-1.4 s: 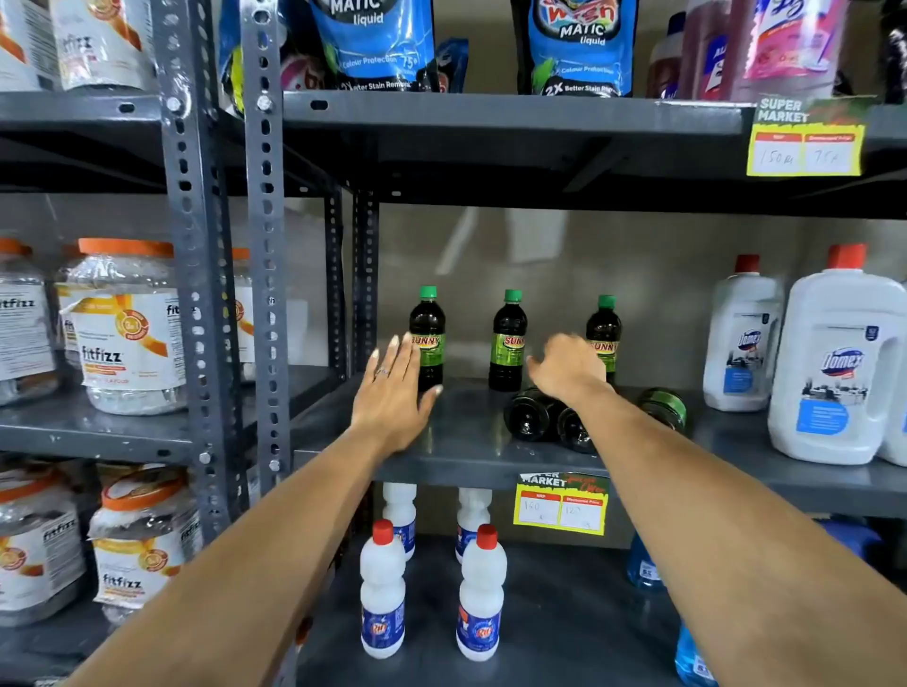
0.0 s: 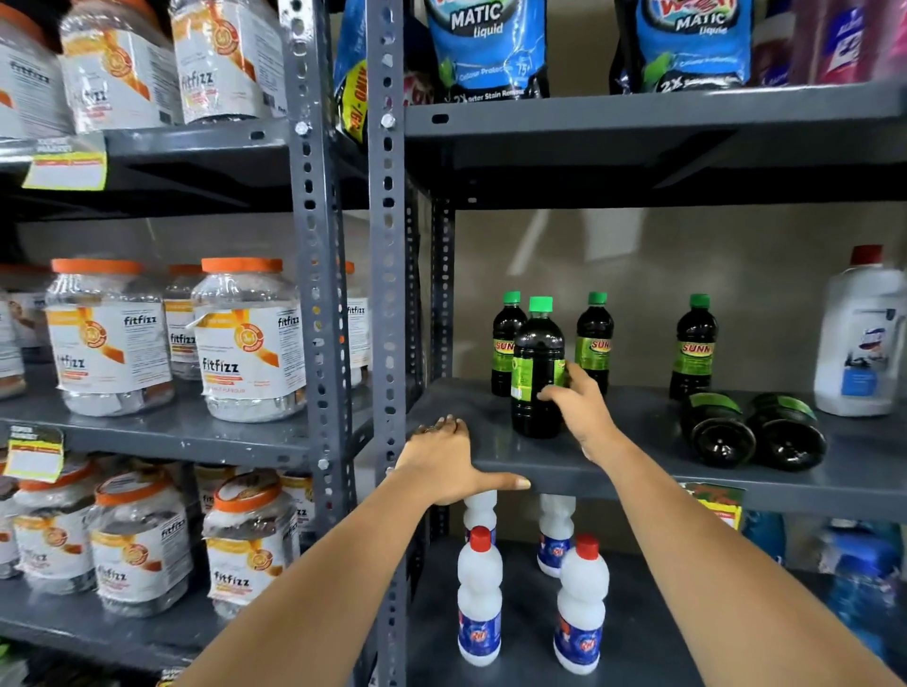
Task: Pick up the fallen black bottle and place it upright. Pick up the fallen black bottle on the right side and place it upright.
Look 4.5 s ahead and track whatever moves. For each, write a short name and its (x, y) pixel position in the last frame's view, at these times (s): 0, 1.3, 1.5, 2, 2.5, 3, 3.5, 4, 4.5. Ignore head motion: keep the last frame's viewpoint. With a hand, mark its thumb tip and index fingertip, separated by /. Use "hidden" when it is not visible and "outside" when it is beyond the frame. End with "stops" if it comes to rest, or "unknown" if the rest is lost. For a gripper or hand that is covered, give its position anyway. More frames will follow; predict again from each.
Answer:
black Sunny bottle with green cap: (537, 371) (514, 368) stops
black Sunny bottle with green cap: (714, 425) (714, 425) (714, 425) (714, 425) (718, 424) (666, 381) (633, 372) (625, 370) (617, 369)
left hand: (527, 484)/(460, 425) (525, 480)/(460, 427) (525, 481)/(460, 429) (525, 481)/(470, 421) (622, 485)/(592, 435) (626, 487)/(575, 422) stops
right hand: (536, 397)/(543, 377) (513, 412)/(527, 384) (515, 413)/(521, 386) (562, 351)/(572, 367) (680, 400)/(713, 402) (638, 366)/(664, 381) (622, 398)/(632, 374) (610, 405)/(634, 359) (602, 409)/(625, 368)

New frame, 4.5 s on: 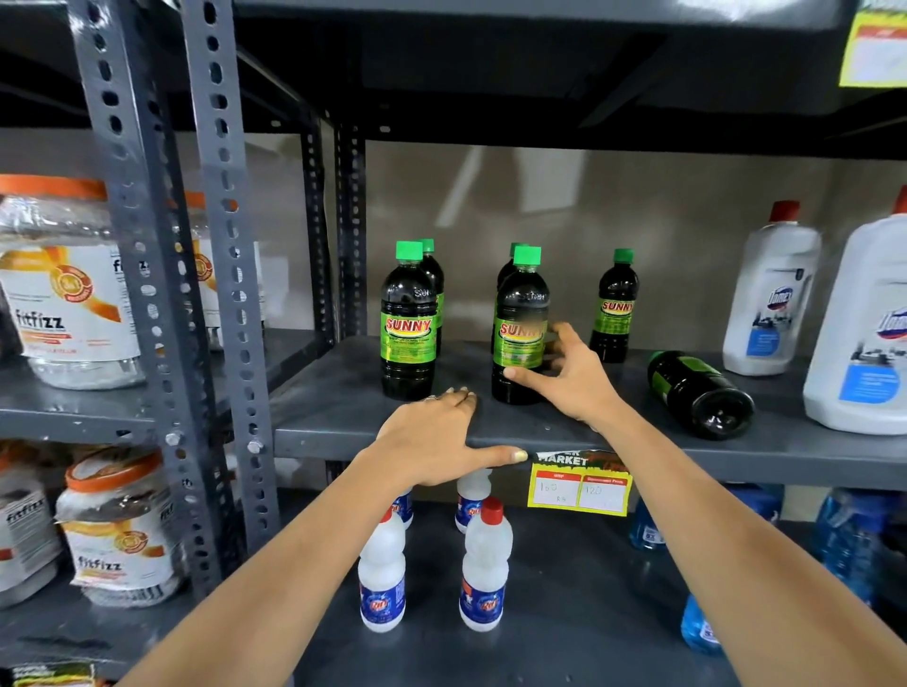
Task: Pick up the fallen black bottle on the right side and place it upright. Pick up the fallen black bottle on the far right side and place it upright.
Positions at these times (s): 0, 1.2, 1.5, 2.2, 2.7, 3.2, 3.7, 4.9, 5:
black Sunny bottle with green cap: (522, 327) (523, 329) (523, 329) (523, 329) (523, 329) (523, 329) (522, 327) (545, 338) (545, 338)
black Sunny bottle with green cap: (697, 392) (657, 334) (658, 335) (655, 335) (653, 335) (652, 335) (653, 336) (671, 340) (671, 340)
left hand: (519, 452)/(474, 384) (631, 446)/(592, 399) (632, 445)/(594, 401) (634, 443)/(594, 400) (632, 445)/(589, 400) (588, 395)/(588, 406) (549, 383)/(508, 354) (452, 413)/(423, 384) (424, 413)/(388, 385)
right hand: (505, 372)/(536, 326) (641, 342)/(680, 337) (646, 357)/(676, 327) (635, 373)/(651, 350) (622, 373)/(661, 348) (619, 386)/(666, 353) (622, 396)/(653, 367) (670, 349)/(710, 338) (630, 345)/(660, 331)

